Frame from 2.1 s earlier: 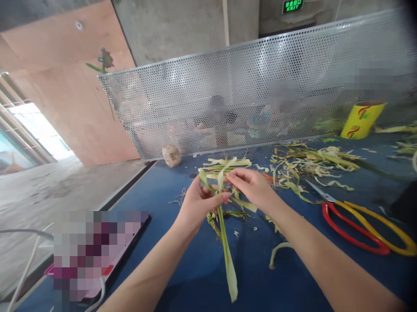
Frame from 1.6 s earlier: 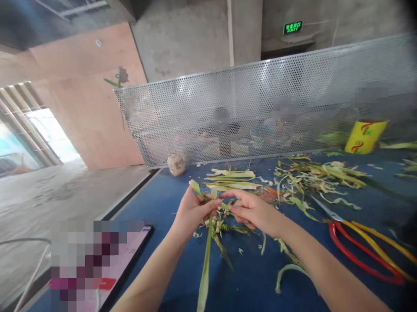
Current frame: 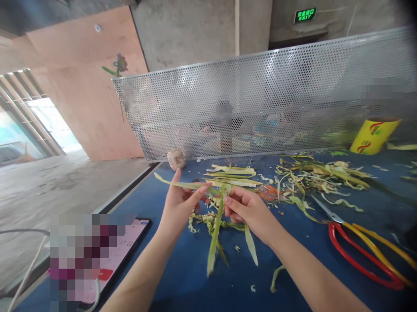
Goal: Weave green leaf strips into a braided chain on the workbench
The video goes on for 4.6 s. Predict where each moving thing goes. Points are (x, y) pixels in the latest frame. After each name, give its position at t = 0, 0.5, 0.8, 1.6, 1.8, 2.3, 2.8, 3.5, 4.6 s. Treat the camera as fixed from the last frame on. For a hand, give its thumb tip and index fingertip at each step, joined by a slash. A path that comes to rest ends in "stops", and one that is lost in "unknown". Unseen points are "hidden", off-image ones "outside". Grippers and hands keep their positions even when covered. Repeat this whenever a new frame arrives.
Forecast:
green leaf strips knotted into a braid: (221, 194) (227, 199) (227, 199) (224, 200) (220, 198) (221, 201) (221, 199) (209, 194) (213, 195)
left hand: (209, 187)/(180, 167) (228, 212)/(212, 184) (226, 208)/(209, 179) (229, 204)/(213, 184) (226, 201)/(202, 176) (232, 209)/(201, 177) (225, 201)/(195, 179) (217, 194)/(201, 174) (213, 190)/(190, 167)
right hand: (222, 199)/(223, 206) (224, 196)/(227, 200) (228, 189)/(226, 200) (226, 194)/(225, 194) (225, 195)/(224, 196) (225, 196)/(234, 206) (228, 190)/(229, 196) (221, 204)/(218, 201) (210, 204)/(212, 192)

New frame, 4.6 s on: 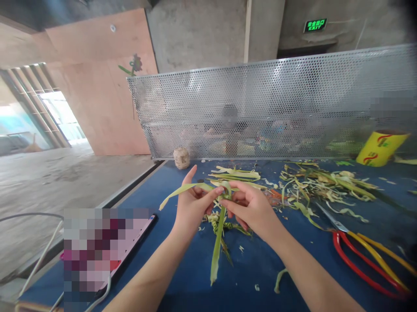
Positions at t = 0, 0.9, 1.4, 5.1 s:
green leaf strips knotted into a braid: (223, 192) (232, 193) (237, 194) (216, 197)
left hand: (224, 187)/(200, 165) (237, 209)/(210, 175) (242, 213)/(218, 179) (221, 191)/(209, 192)
right hand: (220, 201)/(221, 190) (229, 197)/(232, 200) (232, 193)/(234, 197) unknown

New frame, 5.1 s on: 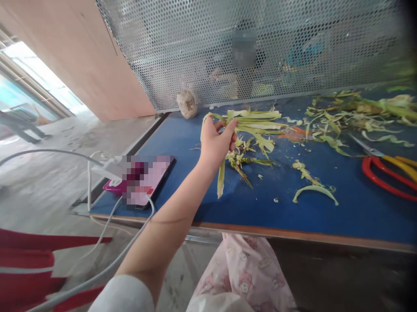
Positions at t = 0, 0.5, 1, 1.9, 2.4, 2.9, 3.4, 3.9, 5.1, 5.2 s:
green leaf strips knotted into a braid: (231, 128) (233, 120) (238, 102) (240, 116) (246, 119) (240, 117) (229, 122) (230, 127) (240, 125) (239, 125)
left hand: (237, 122)/(223, 123) (237, 114)/(222, 103) (248, 99)/(218, 84) (242, 114)/(205, 100) (256, 125)/(210, 104) (247, 122)/(217, 109) (234, 116)/(210, 107) (234, 122)/(214, 114) (239, 125)/(216, 108) (239, 125)/(216, 109)

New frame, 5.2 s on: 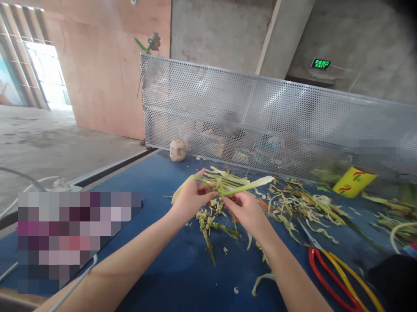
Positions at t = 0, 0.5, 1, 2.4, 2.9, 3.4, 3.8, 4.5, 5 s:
green leaf strips knotted into a braid: (220, 192) (216, 191) (220, 190) (219, 197) (220, 196) (215, 201) (219, 194) (215, 189) (219, 191)
left hand: (220, 193)/(204, 170) (214, 196)/(216, 188) (221, 201)/(222, 181) (226, 203)/(204, 179) (222, 199)/(214, 183) unknown
right hand: (221, 197)/(222, 206) (231, 211)/(225, 216) (226, 182)/(217, 185) (221, 182)/(228, 201) (229, 194)/(231, 191) (244, 189)/(238, 202) (224, 164)/(219, 170) (212, 172)/(221, 170) (227, 172)/(228, 162)

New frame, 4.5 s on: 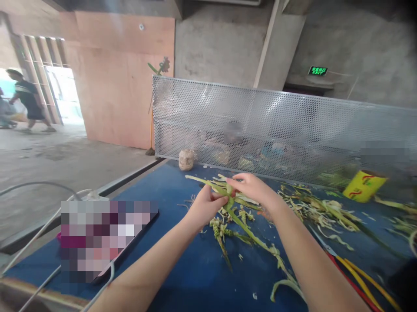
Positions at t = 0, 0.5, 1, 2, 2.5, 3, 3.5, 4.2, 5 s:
green leaf strips knotted into a braid: (229, 196) (233, 198) (238, 207) (230, 205) (231, 208) (230, 208) (232, 205) (232, 208) (235, 203)
left hand: (231, 197)/(226, 184) (236, 205)/(230, 188) (235, 210)/(221, 181) (230, 212)/(229, 200) (223, 215)/(227, 192) (225, 213)/(216, 186) (227, 208)/(224, 194) (229, 211)/(212, 184) (233, 204)/(211, 181)
right hand: (225, 179)/(231, 177) (239, 180)/(239, 170) (250, 188)/(249, 188) (235, 208)/(230, 201) (238, 209)/(236, 211) (236, 209)/(237, 214) (236, 208)/(236, 213) (237, 208)/(237, 216) (244, 199)/(248, 185)

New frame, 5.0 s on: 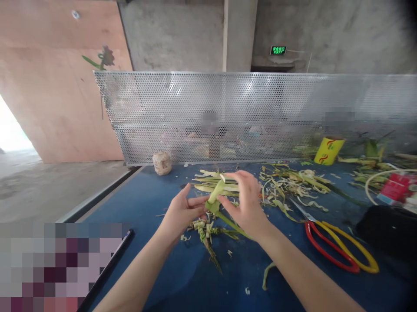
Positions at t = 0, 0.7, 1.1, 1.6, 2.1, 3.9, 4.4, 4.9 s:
green leaf strips knotted into a braid: (213, 204) (217, 198) (218, 195) (230, 183) (229, 185) (219, 198) (216, 206) (218, 206)
left hand: (211, 206)/(187, 184) (212, 206)/(180, 171) (213, 210)/(181, 171) (219, 218)/(187, 173) (218, 214)/(180, 174) (208, 195)/(173, 176) (224, 208)/(172, 182) (225, 205)/(190, 178)
right hand: (221, 197)/(223, 181) (211, 214)/(214, 181) (214, 210)/(214, 186) (228, 187)/(233, 171) (227, 189)/(225, 178) (226, 189)/(227, 202) (220, 194)/(217, 202) (227, 186)/(223, 195)

